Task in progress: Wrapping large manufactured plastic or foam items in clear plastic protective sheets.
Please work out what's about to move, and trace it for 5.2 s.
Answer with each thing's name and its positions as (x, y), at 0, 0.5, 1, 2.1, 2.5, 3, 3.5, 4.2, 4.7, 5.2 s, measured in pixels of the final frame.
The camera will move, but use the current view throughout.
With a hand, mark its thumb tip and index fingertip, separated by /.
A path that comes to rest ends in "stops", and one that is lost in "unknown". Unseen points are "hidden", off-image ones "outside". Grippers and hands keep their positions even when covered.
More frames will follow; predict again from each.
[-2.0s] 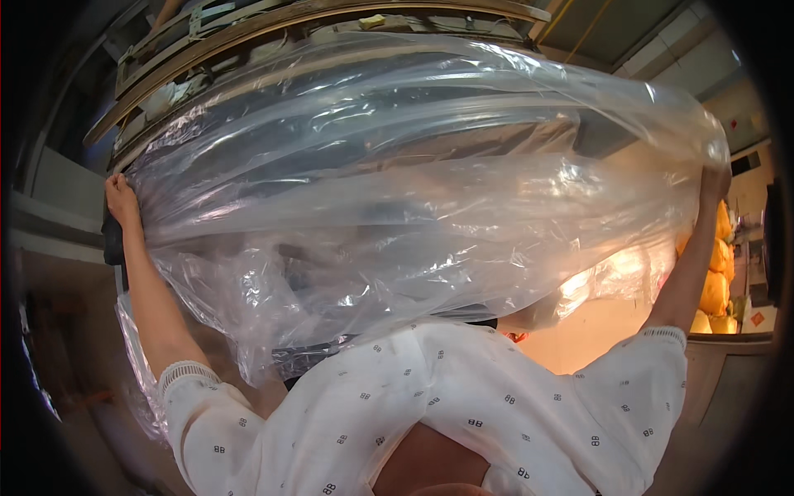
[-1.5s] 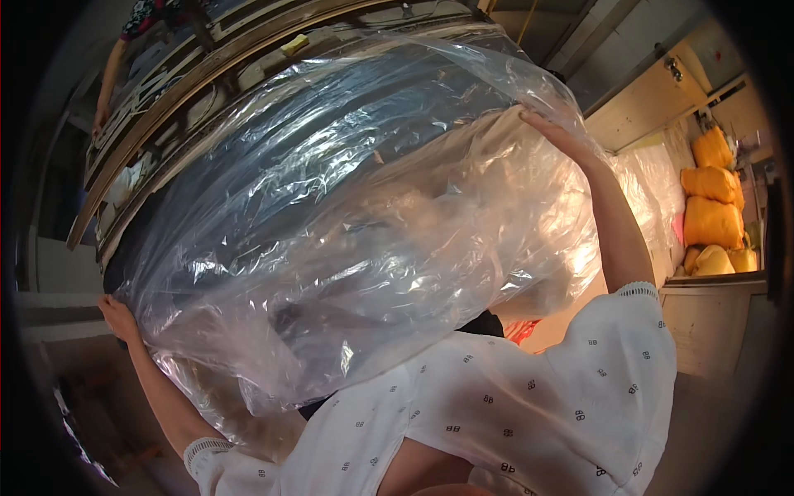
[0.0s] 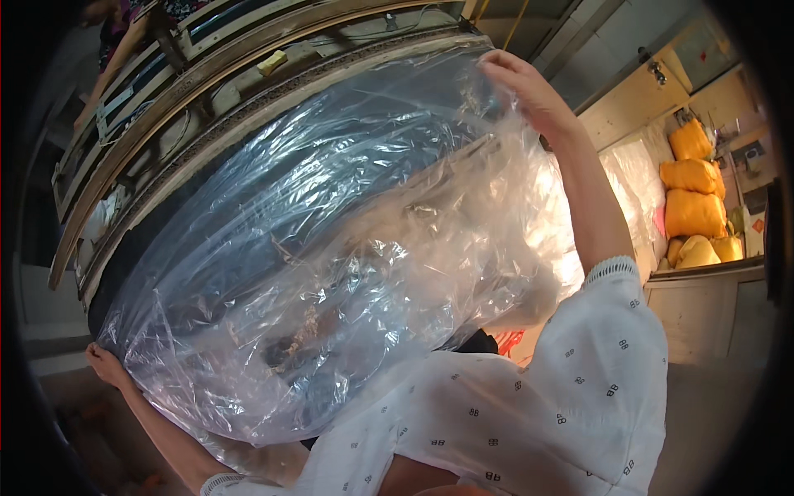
large clear plastic sheet: (325, 246) (335, 261) (350, 272) (275, 248) (269, 246) (304, 220) (367, 219) (350, 258) (309, 286) (307, 311)
left hand: (93, 342)/(90, 341) (98, 427)/(97, 425) (156, 468)/(152, 464) (85, 272)/(83, 275) (76, 300)/(80, 294) (68, 330)/(71, 324) (258, 133)/(252, 127) (184, 315)/(182, 317) (152, 245)/(146, 246) (144, 235)/(135, 234)
right hand: (484, 68)/(479, 72) (418, 68)/(421, 63) (405, 61)/(405, 55) (469, 22)/(478, 23) (480, 18)/(484, 21) (531, 40)/(520, 48) (485, 121)/(487, 112) (412, 193)/(399, 143) (403, 117)/(400, 103) (400, 325)/(399, 307)

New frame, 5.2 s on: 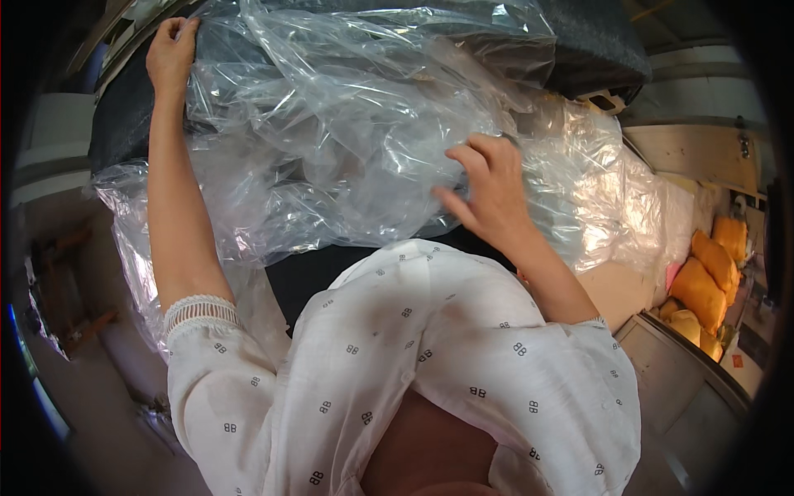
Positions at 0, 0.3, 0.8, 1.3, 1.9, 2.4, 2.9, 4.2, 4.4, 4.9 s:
large clear plastic sheet: (354, 130) (359, 97) (385, 75) (347, 78) (366, 80) (368, 78) (370, 75) (365, 61) (363, 50) (366, 48)
left hand: (195, 19)/(184, 21) (201, 23)/(191, 25) (225, 40)/(218, 36) (453, 134)/(436, 133) (441, 138)/(435, 133) (438, 141)/(430, 136) (447, 148)/(445, 145) outside outside outside
right hand: (454, 181)/(467, 156) (566, 87)/(538, 108) (525, 90)/(507, 96) (476, 100)/(469, 88) (492, 111)/(490, 95) (497, 113)/(501, 103) (498, 95)/(495, 45) outside outside outside

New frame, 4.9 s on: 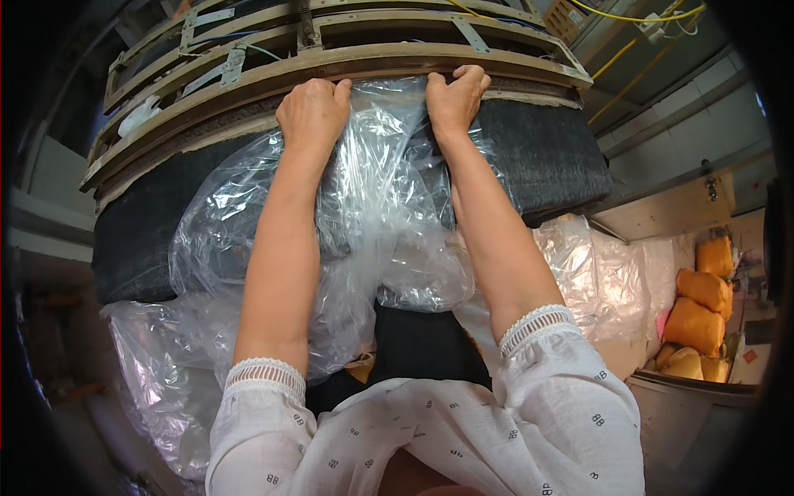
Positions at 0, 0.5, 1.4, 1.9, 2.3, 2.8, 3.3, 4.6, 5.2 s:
large clear plastic sheet: (350, 217) (351, 216) (410, 285) (455, 297) (411, 260) (356, 213) (359, 213) (388, 256) (367, 246)
left hand: (346, 84)/(330, 98) (361, 87)/(347, 96) (483, 162)/(458, 122) (524, 177)/(539, 164) (444, 145)/(433, 134) (354, 79)/(346, 83) (357, 82)/(340, 97) (264, 197)/(260, 191) (239, 212)/(230, 210)
right hand: (438, 72)/(459, 74) (472, 59)/(470, 71) (537, 148)/(522, 136) (551, 171)/(537, 148) (533, 108)/(523, 107) (441, 72)/(444, 73) (454, 75)/(475, 75) (569, 156)/(556, 162) (552, 128)/(545, 130)

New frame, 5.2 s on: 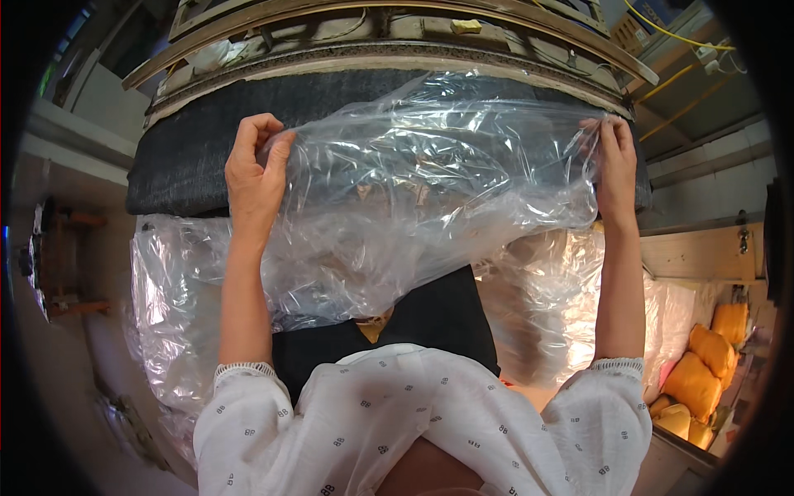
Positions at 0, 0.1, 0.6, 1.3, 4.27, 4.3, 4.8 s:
large clear plastic sheet: (409, 192) (415, 185) (373, 203) (354, 217) (399, 281) (400, 284) (382, 300)
left hand: (294, 136)/(286, 133) (291, 147)/(284, 142) (201, 251)/(199, 252) (203, 248)/(210, 246) (443, 189)/(446, 181) (442, 194)/(446, 186) (424, 238)/(426, 219)
right hand: (602, 125)/(596, 126) (588, 104)/(581, 109) (463, 96)/(473, 93) (454, 52)/(456, 52) (470, 241)/(477, 220) (466, 243)/(471, 219) (446, 265)/(425, 237)

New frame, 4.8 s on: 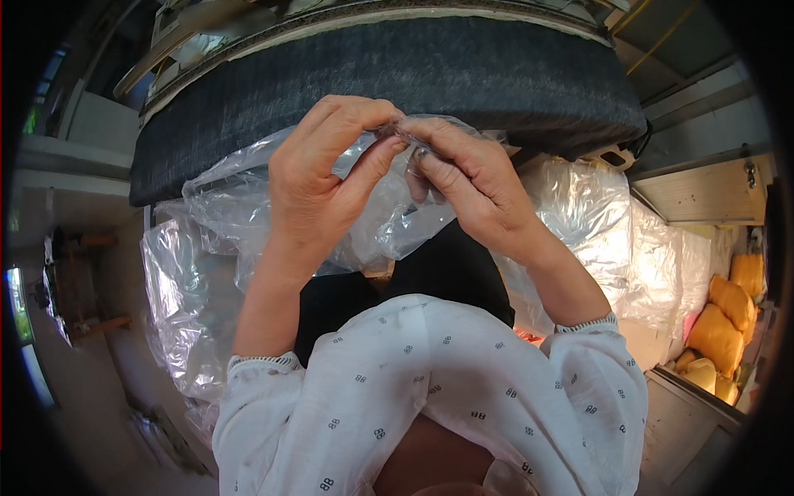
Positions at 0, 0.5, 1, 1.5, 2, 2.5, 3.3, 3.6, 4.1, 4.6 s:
large clear plastic sheet: (366, 211) (301, 211) (475, 182) (446, 144) (447, 143) (378, 150) (346, 153) (349, 150) (333, 159) (318, 199)
left hand: (399, 144)/(396, 122) (88, 353)/(77, 340) (176, 140)/(178, 136) (123, 201)/(120, 197) (123, 177)/(119, 178) (135, 150)/(131, 154) (138, 136)/(140, 141) stops
right hand: (426, 169)/(403, 146) (492, 103)/(480, 108) (733, 152)/(739, 139) (641, 83)/(636, 89) (621, 102)/(627, 94) (638, 81)/(638, 85) (399, 177)/(400, 161) (415, 225)/(410, 213) (334, 229)/(336, 210) (446, 237)/(472, 221)

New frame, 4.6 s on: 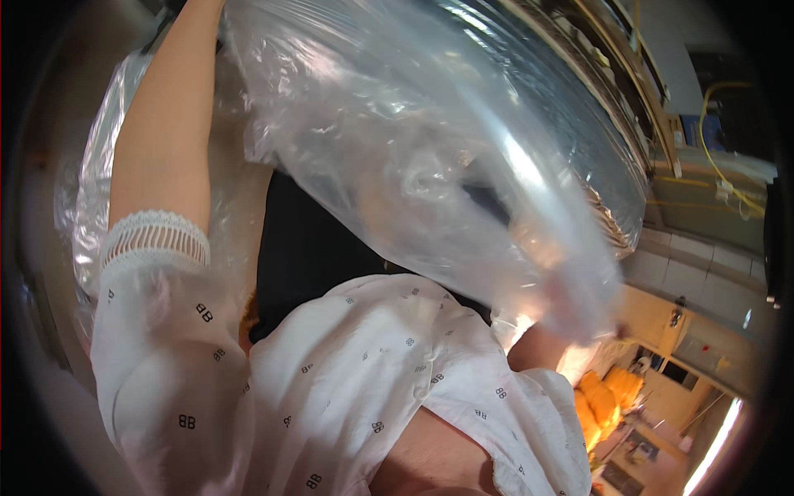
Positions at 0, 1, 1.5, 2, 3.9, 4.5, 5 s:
large clear plastic sheet: (428, 149) (549, 205) (453, 138) (550, 227) (518, 129) (461, 108) (482, 118)
right hand: (521, 255)/(526, 248) (666, 327)/(662, 322) (589, 268)/(610, 245) (645, 323)/(651, 323) (676, 168)/(674, 163) (645, 174)/(645, 174) (647, 173)/(648, 182)

